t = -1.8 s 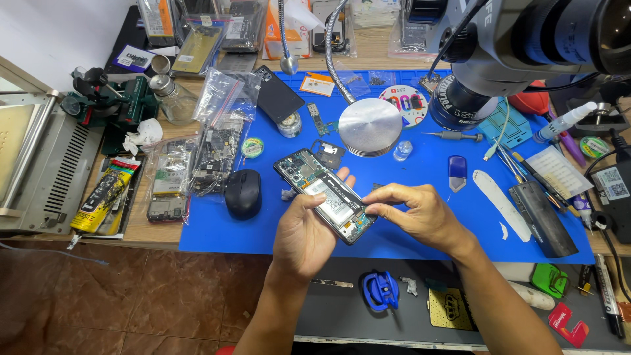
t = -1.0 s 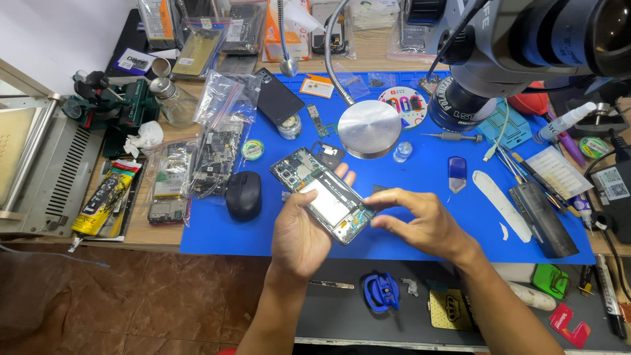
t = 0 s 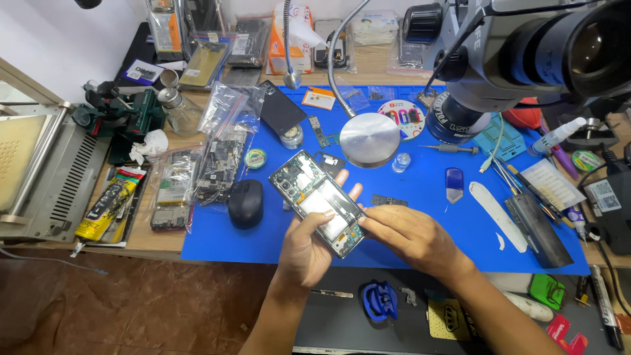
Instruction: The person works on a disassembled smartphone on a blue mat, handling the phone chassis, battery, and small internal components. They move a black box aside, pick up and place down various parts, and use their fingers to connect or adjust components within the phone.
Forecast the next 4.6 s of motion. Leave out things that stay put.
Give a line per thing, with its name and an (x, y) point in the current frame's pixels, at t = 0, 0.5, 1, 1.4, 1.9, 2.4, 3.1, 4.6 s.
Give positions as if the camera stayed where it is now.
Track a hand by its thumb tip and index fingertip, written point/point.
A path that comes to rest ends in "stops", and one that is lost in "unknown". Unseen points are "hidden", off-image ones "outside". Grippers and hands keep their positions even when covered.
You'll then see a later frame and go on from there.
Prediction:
opened smartphone chassis: (319, 203) (335, 205) (325, 210) (327, 213) (326, 215) (333, 215) (352, 216) (387, 231)
left hand: (335, 218)/(320, 171) (342, 220)/(335, 174) (344, 217)/(340, 179) (344, 214)/(342, 179) (344, 218)/(341, 178) (357, 228)/(346, 180) (364, 230)/(336, 181) (258, 221)/(252, 200)
right hand: (367, 230)/(359, 220) (382, 231)/(367, 223) (371, 242)/(367, 222) (367, 241)/(366, 218) (367, 243)/(366, 217) (354, 249)/(362, 197) (365, 246)/(355, 205) (401, 254)/(399, 209)

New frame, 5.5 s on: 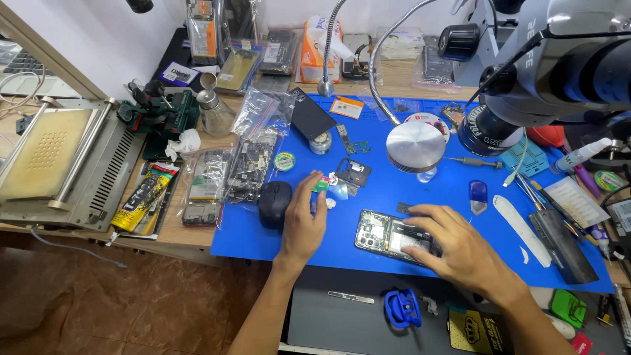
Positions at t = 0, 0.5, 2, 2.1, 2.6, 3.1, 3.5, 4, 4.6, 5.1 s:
black phone back cover: (311, 114) (311, 114) (363, 108) (362, 108) (355, 107) (347, 130) (352, 135) stops
right hand: (406, 251)/(406, 224) (311, 139)/(333, 108) (343, 147)/(359, 136) (344, 148)/(358, 138) (364, 118)/(373, 115) (351, 145)/(356, 136) (375, 110)/(382, 102) (372, 116)/(372, 107) (457, 193)/(467, 183) (406, 150)/(410, 139)

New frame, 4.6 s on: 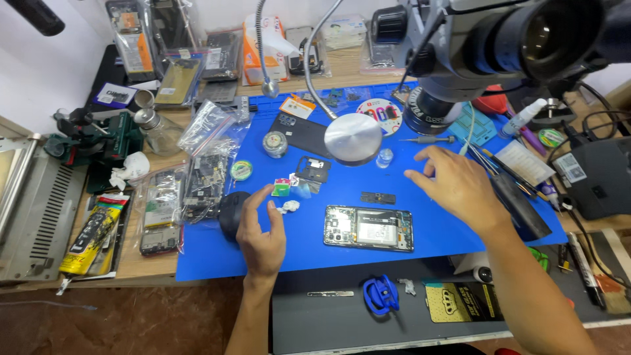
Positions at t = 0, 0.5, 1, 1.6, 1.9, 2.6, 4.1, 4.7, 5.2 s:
black phone back cover: (303, 133) (303, 133) (303, 133) (285, 128) stops
black motherboard cover plate: (313, 169) (313, 169) (313, 169) (313, 169) (313, 169) hidden (310, 169) (320, 157) (330, 156)
black computer mouse: (233, 214) (233, 214) (233, 214) (233, 214) (233, 214) (236, 217) (227, 202) stops
small round jar: (275, 144) (275, 144) (275, 144) (275, 144) (269, 143) (246, 143) stops
small green round spool: (242, 170) (242, 170) (242, 170) (242, 170) (242, 170) (239, 171) (257, 179) stops
crumpled white tissue scrap: (290, 206) (290, 206) (290, 206) (290, 206) (290, 206) (290, 206) (290, 206) (279, 204) (273, 207)
left hand: (270, 202)/(270, 187) (268, 203)/(269, 186) (268, 204)/(268, 187) (268, 203)/(267, 187) (258, 207)/(260, 193) (252, 221)/(218, 208) (278, 213)/(269, 189) (284, 204)/(278, 183) (271, 195)/(268, 179)
right hand: (412, 176)/(420, 163) (359, 139)/(361, 128) (343, 127)/(348, 118) (295, 146)/(295, 125) (270, 155)/(270, 132) (243, 182)/(233, 168) (319, 187)/(315, 156) (327, 169)/(329, 152) (339, 165)/(346, 155)

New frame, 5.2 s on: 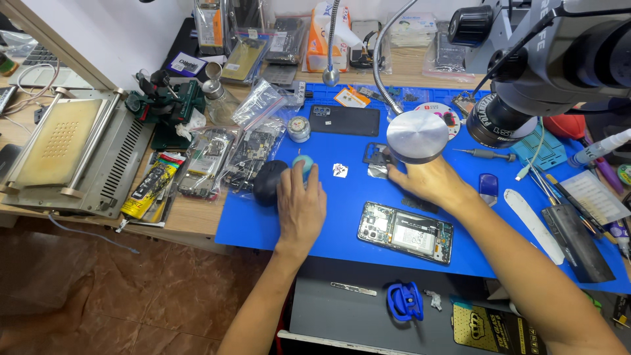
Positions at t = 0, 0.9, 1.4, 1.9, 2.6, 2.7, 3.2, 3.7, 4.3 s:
small black speaker module: (420, 204) (420, 204) (418, 203) (441, 213) (441, 213) (441, 213) (441, 213) (441, 213) (448, 195)
black motherboard cover plate: (379, 155) (361, 151) stops
crumpled white tissue scrap: (313, 194) (300, 195) stops
small white patterned sticker: (340, 171) (333, 147) stops
left hand: (315, 182)/(315, 167) (332, 152)/(340, 125) (337, 156)/(342, 138) (411, 237)/(396, 254) (439, 300)/(423, 291) (440, 300)/(420, 275) (441, 302)/(423, 277) (415, 259)/(411, 221) (401, 254)/(406, 210)
right hand: (388, 165)/(396, 156) (429, 184)/(424, 173) (438, 211)/(436, 201) (410, 319)/(393, 290) (536, 229)/(495, 243) (530, 227)/(493, 241) (531, 227)/(497, 241) (463, 205)/(458, 195) (447, 204)/(447, 193)

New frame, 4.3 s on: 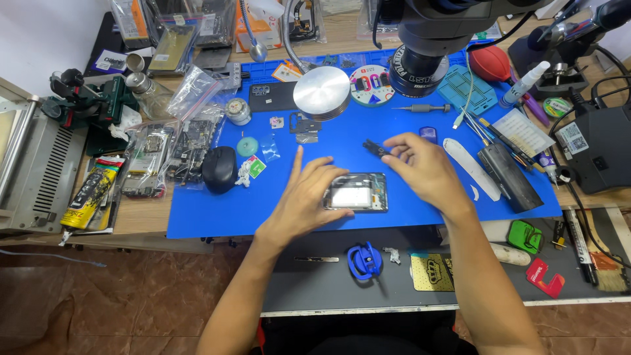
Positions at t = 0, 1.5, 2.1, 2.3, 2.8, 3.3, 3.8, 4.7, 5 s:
opened smartphone chassis: (349, 191) (326, 186) (323, 189) stops
small black speaker module: (376, 149) (368, 177) (355, 180) (357, 180) (357, 181) (358, 181) (359, 183) (339, 188) (342, 191)
left hand: (351, 216)/(348, 172) (356, 203)/(349, 163) (361, 198)/(359, 166) (360, 197)/(357, 177) (359, 201)/(353, 184) (361, 199)/(357, 179) (358, 204)/(360, 168) (347, 200)/(345, 167) (351, 208)/(341, 172)
right hand: (386, 161)/(387, 151) (376, 189)/(372, 172) (366, 188)/(368, 173) (381, 176)/(382, 168) (381, 179)/(379, 172) (379, 180)/(376, 172) (370, 174)/(368, 170) (347, 176)/(355, 177) (355, 176)/(361, 180)

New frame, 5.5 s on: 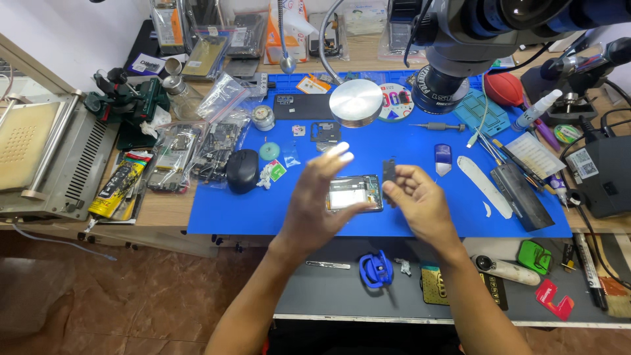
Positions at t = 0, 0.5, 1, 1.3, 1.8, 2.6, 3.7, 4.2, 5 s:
small black speaker module: (389, 177) (392, 175) (392, 168) (390, 170) (383, 189) (376, 191) stops
silver gooseneck lamp: (356, 102) (335, 81) (314, 63) (319, 67) stops
left hand: (373, 205)/(353, 155) (337, 98)/(312, 80) (320, 74)/(291, 56) (323, 81)/(292, 58) (379, 209)/(383, 168) (375, 208)/(375, 187) stops
right hand: (384, 185)/(387, 172) (389, 180)/(393, 167) (389, 171)/(393, 160) (391, 177)/(392, 160) (387, 190)/(387, 168) (406, 173)/(403, 166) (403, 174)/(398, 169) (391, 187)/(385, 183) (383, 208)/(380, 203)

